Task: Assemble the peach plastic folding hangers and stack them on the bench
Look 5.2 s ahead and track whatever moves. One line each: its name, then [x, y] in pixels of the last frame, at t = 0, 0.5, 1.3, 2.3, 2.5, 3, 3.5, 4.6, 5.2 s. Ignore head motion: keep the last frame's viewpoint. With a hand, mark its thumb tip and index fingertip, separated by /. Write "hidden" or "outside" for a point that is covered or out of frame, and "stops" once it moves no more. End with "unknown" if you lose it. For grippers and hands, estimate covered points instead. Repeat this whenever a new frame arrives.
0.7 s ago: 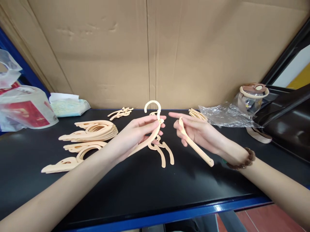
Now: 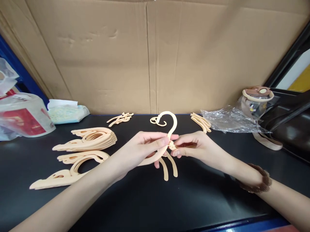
peach folding hanger with hook: [169, 139] [172, 143] [175, 126] [211, 118] [209, 121] [209, 119] [208, 119] [203, 120] [198, 123]
long peach hanger arm: [185, 146] [187, 148] [188, 132] [234, 141] [233, 145] [234, 141] [227, 140] [220, 140] [225, 139]
peach hanger end piece: [172, 163] [172, 163] [172, 163] [172, 163] [172, 163] [158, 154] [152, 142] [156, 144] [156, 145]
left hand: [174, 138]/[180, 137] [177, 146]/[185, 149] [164, 142]/[170, 126] [163, 142]/[157, 139] [167, 147]/[161, 146] [164, 133]/[168, 132] [162, 129]/[161, 136] [168, 146]/[155, 150] [167, 146]/[154, 152]
right hand: [173, 154]/[171, 156] [175, 158]/[171, 157] [176, 132]/[176, 138] [182, 130]/[175, 125] [181, 131]/[174, 128] [180, 133]/[177, 131] [179, 136]/[173, 134] [176, 142]/[170, 141] [176, 145]/[170, 143]

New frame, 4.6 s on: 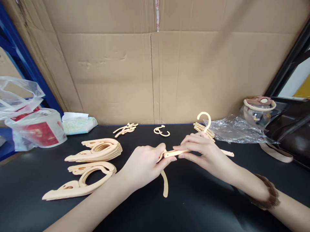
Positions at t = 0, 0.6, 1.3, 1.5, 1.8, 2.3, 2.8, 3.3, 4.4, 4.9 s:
peach folding hanger with hook: [205, 132] [201, 134] [201, 138] [201, 139] [200, 140] [200, 136] [183, 127] [184, 127] [186, 124] [181, 123]
long peach hanger arm: [223, 152] [228, 152] [231, 160] [232, 161] [234, 163] [230, 156] [195, 131] [197, 132] [204, 140] [200, 136]
peach hanger end piece: [161, 155] [161, 156] hidden hidden hidden hidden hidden hidden [128, 118] [124, 118]
left hand: [173, 157]/[160, 161] [172, 158]/[159, 163] [170, 160]/[163, 158] [170, 161]/[168, 147] [169, 163]/[169, 147] [169, 158]/[165, 153] [158, 143]/[150, 145] [155, 139]/[154, 142] [151, 133]/[152, 135] [151, 132]/[152, 134]
right hand: [181, 154]/[174, 152] [180, 156]/[174, 154] [178, 161]/[173, 159] [180, 161]/[172, 160] [180, 162]/[173, 162] [179, 158]/[176, 156] [194, 130]/[191, 129] [195, 130]/[197, 134] [202, 162]/[191, 150] unknown

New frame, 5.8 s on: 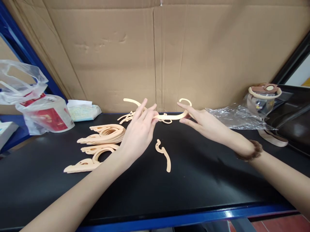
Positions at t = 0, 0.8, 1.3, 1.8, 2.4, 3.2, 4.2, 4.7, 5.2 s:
peach folding hanger with hook: [187, 111] [189, 116] [187, 118] [176, 132] [172, 137] [152, 122] [145, 120] [146, 121] [140, 126]
long peach hanger arm: hidden hidden hidden [199, 131] [191, 139] [169, 122] [165, 121] [168, 125] [162, 132]
peach hanger end piece: [134, 102] [152, 101] [153, 109] [154, 116] [154, 116] [130, 108] [118, 110] [121, 107] [94, 156]
peach hanger end piece: [166, 155] [166, 155] [166, 155] [166, 155] [166, 155] [166, 154] [183, 131] [190, 124] [186, 128]
left hand: [158, 119]/[159, 121] [166, 130]/[167, 103] [165, 134]/[175, 131] [154, 120]/[150, 106] [180, 134]/[182, 133] [164, 123]/[157, 122] [160, 117]/[151, 123] [164, 118]/[152, 123] [173, 129]/[171, 129]
right hand: [182, 121]/[179, 106] [182, 127]/[180, 119] [182, 128]/[183, 106] [178, 137]/[175, 135] [174, 143]/[179, 141] [166, 163]/[165, 150] [180, 131]/[185, 133] [182, 122]/[182, 127] [179, 131]/[180, 132]

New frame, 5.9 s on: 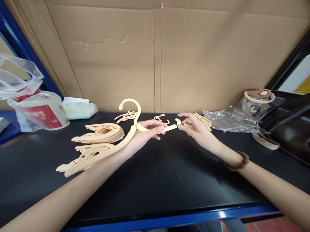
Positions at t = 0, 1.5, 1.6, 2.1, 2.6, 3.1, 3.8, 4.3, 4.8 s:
peach folding hanger with hook: [135, 124] [138, 123] [139, 124] [139, 124] [146, 130] [139, 130] [135, 127] [137, 125] [141, 127]
long peach hanger arm: [158, 130] [159, 131] [160, 131] [160, 134] [162, 137] [158, 133] [158, 129] [159, 132] [159, 136]
peach hanger end piece: [89, 154] [93, 134] [94, 135] [96, 134] hidden hidden hidden hidden hidden
peach hanger end piece: [183, 126] [182, 129] [183, 129] [179, 132] [172, 137] [176, 132] [180, 126] [178, 130] [178, 136]
left hand: [167, 127]/[169, 127] [162, 124]/[165, 122] [162, 125]/[165, 121] [163, 127]/[166, 124] [167, 132]/[169, 128] [168, 129]/[167, 135] [164, 127]/[159, 139] [166, 127]/[158, 140] [166, 132]/[159, 146]
right hand: [180, 126]/[178, 119] [177, 131]/[184, 131] [178, 130]/[185, 131] [176, 134]/[184, 134] [172, 139]/[178, 139] [175, 135]/[179, 136] [178, 130]/[178, 126] [175, 133]/[178, 133] [176, 139]/[182, 140]

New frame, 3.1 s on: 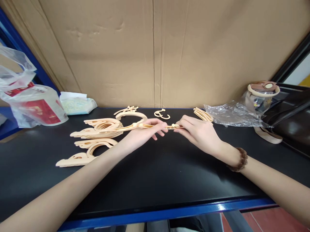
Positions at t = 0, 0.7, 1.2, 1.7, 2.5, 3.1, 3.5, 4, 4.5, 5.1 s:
peach folding hanger with hook: [139, 124] [134, 122] [137, 120] [141, 122] [141, 122] [134, 122] [137, 123] [136, 126] [160, 107] [169, 119]
long peach hanger arm: [159, 127] [158, 123] [160, 126] [160, 130] [163, 133] [162, 125] [162, 128] [161, 126] [178, 111] [167, 107]
peach hanger end piece: hidden hidden hidden hidden hidden hidden hidden hidden [124, 111] [150, 112]
peach hanger end piece: [177, 126] [182, 120] [179, 124] [179, 130] [188, 132] [191, 118] [183, 105] [166, 122] [191, 102] [159, 106]
left hand: [169, 123]/[168, 129] [165, 121]/[160, 133] [166, 121]/[159, 134] [167, 127]/[160, 140] [171, 129]/[159, 142] [167, 121]/[159, 134] [170, 124]/[161, 138] [170, 124]/[166, 136] [168, 121]/[166, 112] [164, 117]/[166, 121]
right hand: [177, 129]/[180, 130] [179, 124]/[179, 120] [176, 127]/[179, 127] [177, 133]/[183, 134] [177, 139]/[180, 129] [182, 122]/[182, 116] [190, 112]/[191, 96] [183, 122]/[176, 123] [200, 101]/[196, 111] [181, 124]/[176, 114]

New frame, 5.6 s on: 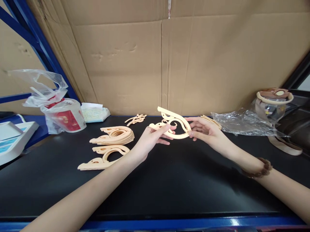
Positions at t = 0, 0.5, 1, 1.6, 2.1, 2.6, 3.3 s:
peach folding hanger with hook: [176, 126] [178, 126] [166, 165] [111, 159] [114, 156] [113, 156] [109, 157]
long peach hanger arm: [175, 116] [177, 116] [169, 152] hidden hidden hidden hidden
left hand: [172, 124]/[175, 130] [173, 128]/[162, 99] [159, 188]/[164, 148] [106, 167]/[119, 148] [109, 162]/[120, 164] [112, 163]/[120, 159] [138, 123]/[136, 120]
right hand: [189, 132]/[183, 121] [191, 131]/[184, 120] [179, 164]/[167, 147] [172, 165]/[167, 165] [170, 168]/[165, 170] [172, 161]/[167, 163] [174, 125]/[174, 128]

